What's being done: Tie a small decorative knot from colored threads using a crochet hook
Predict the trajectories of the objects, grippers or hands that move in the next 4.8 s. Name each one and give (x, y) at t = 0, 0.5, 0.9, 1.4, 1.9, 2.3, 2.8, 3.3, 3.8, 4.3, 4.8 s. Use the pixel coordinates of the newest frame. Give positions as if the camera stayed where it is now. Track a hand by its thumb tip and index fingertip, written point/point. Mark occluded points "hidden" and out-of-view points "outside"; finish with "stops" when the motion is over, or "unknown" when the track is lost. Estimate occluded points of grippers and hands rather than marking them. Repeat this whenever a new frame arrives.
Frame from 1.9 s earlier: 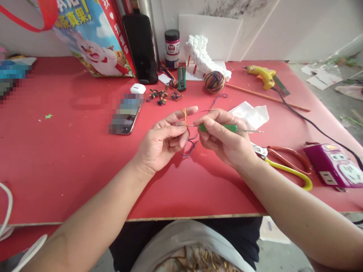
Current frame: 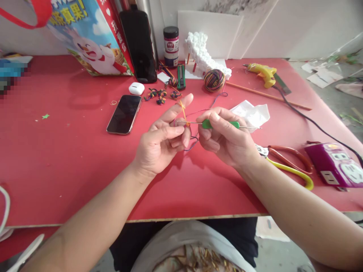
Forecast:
green-handled crochet hook: (222, 124) (220, 133) (215, 150) (212, 155) (206, 157) (208, 149) (197, 146) (209, 147) (215, 137) (218, 133) (212, 128)
multicolored thread with knot: (187, 126) (182, 128) (184, 127) (186, 130) (187, 130) (181, 125) (183, 125) (178, 125) (175, 123) (172, 123) (173, 130)
left hand: (187, 126)/(195, 99) (184, 124)/(183, 90) (183, 121)/(178, 86) (187, 123)/(184, 89) (189, 125)/(185, 88) (180, 119)/(166, 79) (185, 121)/(179, 90) (176, 121)/(170, 85) (174, 121)/(169, 83) (170, 121)/(169, 81) (171, 125)/(188, 93)
right hand: (208, 113)/(200, 122) (201, 119)/(193, 126) (193, 136)/(187, 131) (187, 144)/(182, 135) (184, 148)/(178, 136) (194, 141)/(181, 130) (187, 143)/(180, 121) (192, 142)/(180, 130) (200, 132)/(186, 126) (204, 129)/(190, 126) (207, 124)/(198, 127)

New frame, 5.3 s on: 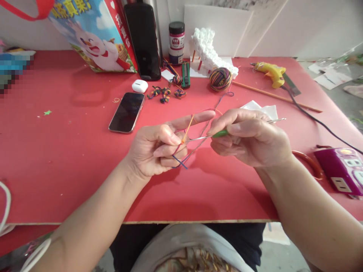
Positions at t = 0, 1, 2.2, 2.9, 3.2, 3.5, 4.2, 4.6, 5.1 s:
green-handled crochet hook: (226, 132) (228, 138) (228, 134) (229, 133) (229, 133) (230, 133) (239, 134) (246, 132) (253, 127)
multicolored thread with knot: (183, 142) (197, 134) (198, 128) (198, 127) (199, 127) (199, 128) (204, 126) (208, 126) (215, 123)
left hand: (178, 144)/(216, 111) (200, 133)/(211, 102) (201, 124)/(202, 102) (201, 120)/(203, 110) (203, 120)/(202, 110) (199, 113)/(201, 109) (171, 110)/(164, 104) (143, 87)/(152, 101) (214, 138)/(214, 136)
right hand: (222, 128)/(213, 134) (203, 135)/(196, 136) (207, 122)/(203, 133) (209, 119)/(205, 131) (209, 118)/(204, 131) (210, 119)/(206, 132) (218, 117)/(211, 130) (225, 117)/(216, 128) (234, 110)/(223, 119)

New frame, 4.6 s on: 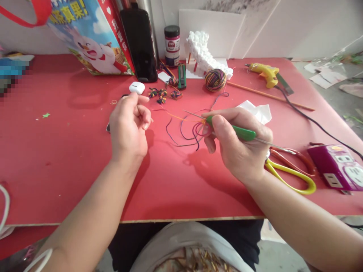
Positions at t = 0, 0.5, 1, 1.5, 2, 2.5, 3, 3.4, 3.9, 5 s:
green-handled crochet hook: (235, 131) (241, 126) (256, 113) (267, 99) (228, 129) (228, 126) (224, 128) (223, 128) (223, 129) (219, 135)
multicolored thread with knot: (201, 126) (207, 123) (220, 112) (233, 98) (198, 130) (199, 124) (197, 124) (198, 123) (198, 123) (194, 126)
left hand: (138, 90)/(147, 103) (207, 137)/(208, 136) (171, 114)/(167, 98) (184, 107)/(190, 126) (189, 114)/(194, 113) (185, 106)/(187, 126) (187, 114)/(185, 115) (180, 116)/(178, 129) (188, 117)/(185, 104) (194, 131)/(195, 114)
right hand: (214, 117)/(208, 128) (223, 111)/(215, 119) (240, 95)/(231, 110) (249, 81)/(244, 101) (208, 118)/(204, 128) (210, 113)/(205, 125) (207, 116)/(202, 124) (206, 115)/(201, 123) (207, 119)/(201, 122) (203, 127)/(196, 128)

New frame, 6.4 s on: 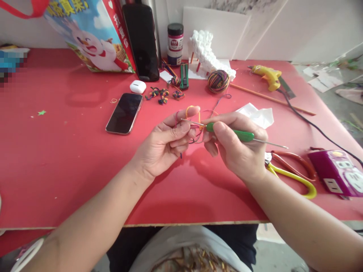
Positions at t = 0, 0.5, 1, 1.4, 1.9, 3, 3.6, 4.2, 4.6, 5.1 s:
green-handled crochet hook: (234, 134) (231, 131) (244, 133) (246, 137) (228, 149) (213, 151) (213, 152) (212, 150) (210, 150) (231, 135)
multicolored thread with knot: (199, 128) (199, 132) (197, 134) (192, 128) (188, 123) (192, 123) (194, 125) (194, 127) (195, 127) (191, 125)
left hand: (194, 124)/(197, 111) (196, 129)/(203, 108) (193, 128)/(199, 108) (191, 122)/(192, 107) (187, 119)/(187, 103) (194, 121)/(182, 94) (198, 122)/(187, 94) (197, 124)/(184, 94) (199, 124)/(183, 94) (190, 124)/(189, 98)
right hand: (213, 125)/(206, 131) (215, 124)/(207, 131) (219, 125)/(214, 135) (221, 127)/(211, 132) (207, 138)/(195, 135) (199, 139)/(191, 129) (198, 137)/(193, 128) (197, 137)/(191, 129) (196, 135)/(191, 126) (210, 126)/(202, 130)

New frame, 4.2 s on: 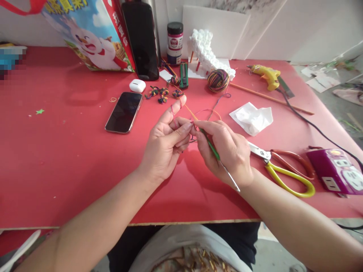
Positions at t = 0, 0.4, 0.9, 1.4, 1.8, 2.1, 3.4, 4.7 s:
green-handled crochet hook: (213, 149) (210, 148) (232, 133) (239, 124) (232, 125) (228, 124) (222, 125) (208, 154)
multicolored thread with knot: (195, 125) (195, 126) (191, 124) (191, 128) (196, 134) (196, 130) (192, 125) (191, 128)
left hand: (197, 123)/(184, 93) (199, 123)/(183, 93) (190, 123)/(189, 97) (188, 128)/(196, 113) (192, 134)/(206, 119) (194, 131)/(202, 110) (194, 121)/(190, 91) (190, 121)/(170, 84)
right hand: (197, 136)/(192, 127) (197, 134)/(192, 125) (210, 125)/(202, 128) (216, 120)/(212, 125) (220, 118)/(217, 127) (217, 116)/(211, 125) (212, 112)/(202, 121) (195, 140)/(186, 127)

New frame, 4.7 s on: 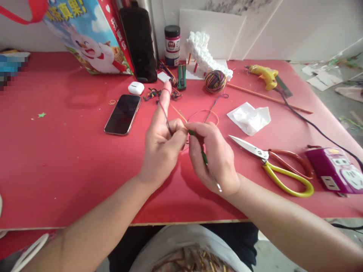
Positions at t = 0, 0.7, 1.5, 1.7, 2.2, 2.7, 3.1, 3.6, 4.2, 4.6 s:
green-handled crochet hook: (202, 154) (206, 142) (222, 133) (220, 133) (214, 135) (203, 130) (219, 131) (237, 125) (231, 137) (206, 145)
multicolored thread with knot: (187, 129) (176, 125) (173, 132) (173, 139) (181, 143) (189, 136) (194, 145) (196, 142) (190, 129) (185, 123)
left hand: (185, 123)/(166, 87) (174, 124)/(165, 87) (172, 123)/(180, 89) (172, 130)/(185, 96) (178, 144)/(202, 104) (188, 138)/(197, 99) (189, 147)/(208, 116) (195, 142)/(206, 116) (189, 131)/(192, 109) (185, 124)/(181, 97)
right hand: (190, 141)/(181, 129) (192, 144)/(181, 129) (207, 130)/(203, 128) (207, 129)/(204, 132) (213, 128)/(206, 135) (204, 118)/(197, 132) (210, 119)/(205, 136) (217, 119)/(217, 133) (210, 128)/(197, 134) (194, 140)/(179, 127)

